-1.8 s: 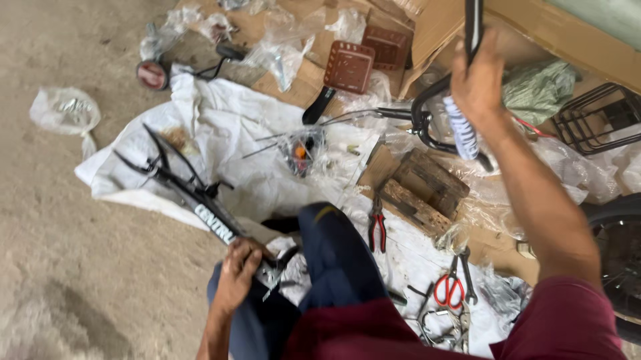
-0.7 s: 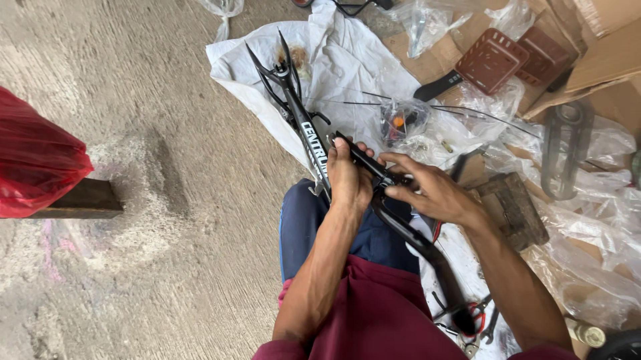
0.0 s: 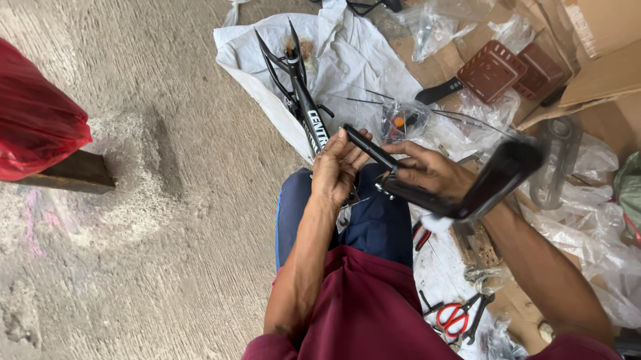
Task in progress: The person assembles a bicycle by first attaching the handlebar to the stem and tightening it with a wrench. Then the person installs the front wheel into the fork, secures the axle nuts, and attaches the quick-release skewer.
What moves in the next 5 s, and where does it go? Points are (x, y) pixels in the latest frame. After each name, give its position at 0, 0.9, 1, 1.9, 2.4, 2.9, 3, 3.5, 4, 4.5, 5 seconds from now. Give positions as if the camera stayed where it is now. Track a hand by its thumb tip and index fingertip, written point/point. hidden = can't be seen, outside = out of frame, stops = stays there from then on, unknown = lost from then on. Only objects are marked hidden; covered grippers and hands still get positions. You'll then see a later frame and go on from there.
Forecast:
black handlebar with stem and grey pad: (416, 195) (416, 159) (412, 160) (403, 170) (406, 171) (393, 175) (388, 173) (373, 162) (383, 154) (370, 133) (375, 128)
black CENTRUM bicycle frame: (314, 120) (314, 120) (314, 120) (314, 120) (314, 120) (313, 120) (312, 121) (309, 122) (303, 120) (294, 109) (298, 103)
left hand: (340, 132)/(353, 133) (340, 168)/(339, 158) (343, 173)/(340, 163) (346, 182)/(343, 171) (351, 183)/(352, 163) (346, 181)/(352, 162) (346, 185)/(352, 161) (357, 190)/(349, 167) (354, 188)/(350, 170) (356, 182)/(353, 168) (351, 165)/(339, 163)
right hand: (399, 174)/(387, 154) (397, 155)/(386, 151) (391, 154)/(391, 153) (375, 159)/(360, 152) (375, 162)/(393, 171) (376, 165)/(377, 157) (375, 165)/(374, 158) (363, 156)/(385, 166) (373, 153)/(385, 156) (342, 137)/(361, 136) (399, 149)/(393, 107)

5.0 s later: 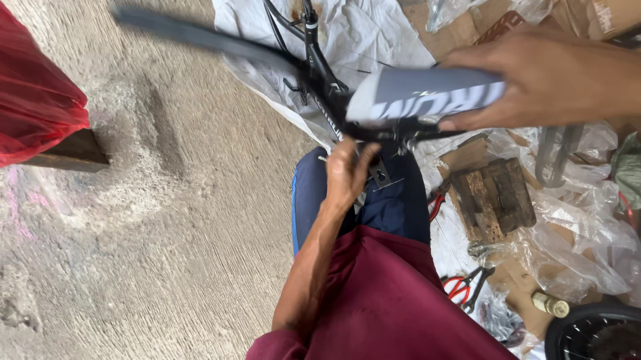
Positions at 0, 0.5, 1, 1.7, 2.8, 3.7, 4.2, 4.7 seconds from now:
black handlebar with stem and grey pad: (411, 108) (382, 217) (403, 243) (408, 248) (424, 102) (382, 120) (397, 119) (368, 106)
black CENTRUM bicycle frame: (325, 78) (366, 106) stops
left hand: (375, 146)/(362, 144) (331, 117)/(349, 114) (355, 149)/(378, 142) (360, 156)/(382, 152) (367, 154)/(359, 146) (367, 170)/(359, 157) (345, 144)/(344, 125) (307, 130)/(313, 111)
right hand: (450, 133)/(441, 87) (403, 236)/(401, 211) (399, 242)/(408, 236) (409, 266)/(429, 234) (494, 131)/(513, 86) (451, 132)/(460, 88) (441, 113)/(450, 85) (447, 88)/(448, 69)

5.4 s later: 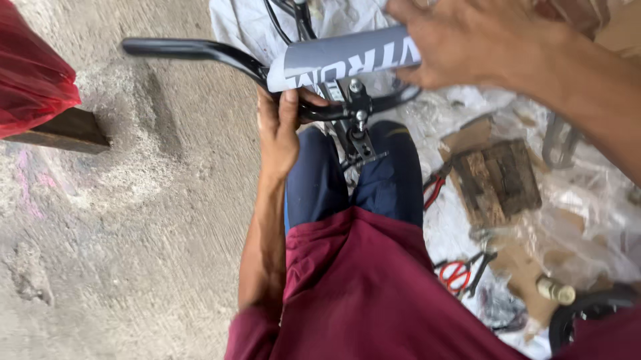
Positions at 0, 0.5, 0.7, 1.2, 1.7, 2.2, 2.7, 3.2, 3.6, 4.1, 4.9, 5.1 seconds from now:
black handlebar with stem and grey pad: (356, 75) (360, 91) (353, 98) (342, 98) (358, 105) (346, 102) (363, 73) (340, 90) (364, 75) (379, 72) (391, 81) (390, 82)
left hand: (299, 96)/(301, 75) (301, 124)/(282, 107) (291, 122)/(285, 102) (281, 101)/(285, 88) (288, 120)/(271, 99) (281, 117)/(279, 98) (294, 66)/(299, 50) (282, 91)/(285, 75) (320, 117)/(289, 87) (355, 144)/(339, 137) (362, 146)/(348, 129) (365, 144)/(351, 125)
right hand: (416, 66)/(415, 20) (400, 82)/(394, 23) (463, 64)/(433, 40) (453, 49)/(420, 61) (448, 50)/(412, 67) (436, 75)/(416, 77) (472, 67)/(442, 88) (447, 61)/(418, 81) (481, 49)/(444, 81) (502, 64)/(448, 85) (523, 52)/(473, 99) (521, 46)/(471, 99)

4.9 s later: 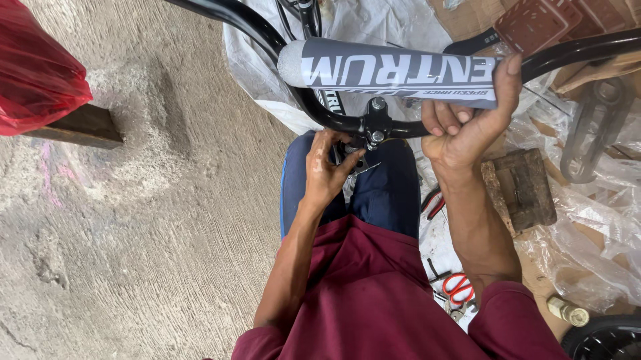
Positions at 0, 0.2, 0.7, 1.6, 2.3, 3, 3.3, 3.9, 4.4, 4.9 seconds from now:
black handlebar with stem and grey pad: (386, 90) (385, 91) (378, 90) (354, 85) (347, 84) (359, 113) (358, 102) (335, 117) (342, 112) (336, 116)
left hand: (362, 152)/(347, 135) (364, 150)/(350, 130) (366, 149)/(349, 132) (364, 158)/(346, 140) (262, 87)/(280, 81) (262, 125)/(298, 125) (256, 138)/(301, 141) (242, 140)/(294, 137) (263, 164)/(309, 148) (278, 184)/(311, 166)
right hand: (525, 64)/(471, 111) (522, 58)/(470, 111) (508, 48)/(464, 100) (460, 19)/(436, 78) (464, 48)/(427, 75) (437, 37)/(412, 72) (423, 28)/(404, 57) (423, 52)/(390, 75) (404, 35)/(384, 61) (378, 27)/(369, 57)

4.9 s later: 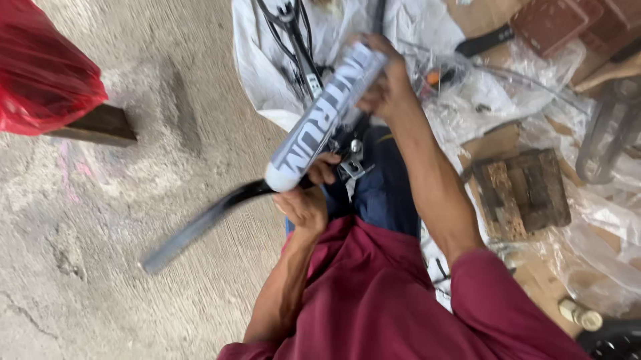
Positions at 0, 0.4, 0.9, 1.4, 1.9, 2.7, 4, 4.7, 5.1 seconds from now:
black handlebar with stem and grey pad: (333, 118) (330, 121) (329, 127) (329, 129) (330, 129) (270, 127) (308, 143) (322, 144) (353, 132)
black CENTRUM bicycle frame: (311, 84) (311, 84) (311, 84) (311, 84) (311, 84) (322, 62) (355, 132) (315, 89) (313, 87)
silver socket wrench: hidden hidden hidden hidden hidden hidden (394, 207) (573, 42) hidden
left hand: (276, 184)/(308, 167) (285, 169)/(316, 164) (283, 194)/(310, 169) (263, 176)/(303, 168) (255, 164)/(288, 149) (329, 154)/(327, 150) (342, 168)/(338, 155) (340, 170)/(338, 158) (351, 166)/(344, 145)
right hand: (373, 31)/(365, 60) (383, 57)/(369, 62) (364, 41)/(367, 80) (387, 56)/(385, 89) (398, 69)/(394, 100) (483, 178)/(477, 178) (416, 225)/(419, 216) (562, 65)/(567, 68) (342, 92)/(337, 84)

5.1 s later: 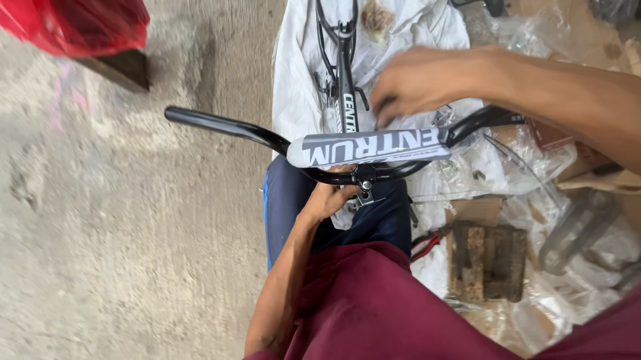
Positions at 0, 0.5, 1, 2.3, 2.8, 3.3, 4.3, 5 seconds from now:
black handlebar with stem and grey pad: (369, 158) (378, 167) (378, 165) (382, 170) stops
black CENTRUM bicycle frame: (348, 105) (340, 75) (348, 111) (347, 112) (341, 76) (345, 109) stops
left hand: (357, 188)/(356, 167) (362, 194)/(362, 180) stops
right hand: (384, 124)/(379, 114) (360, 149)/(360, 138) (382, 150)/(381, 155) (372, 149)/(374, 151) (358, 142)/(373, 129) (370, 137)/(378, 133) (369, 148)/(376, 143) (367, 147)/(377, 140)

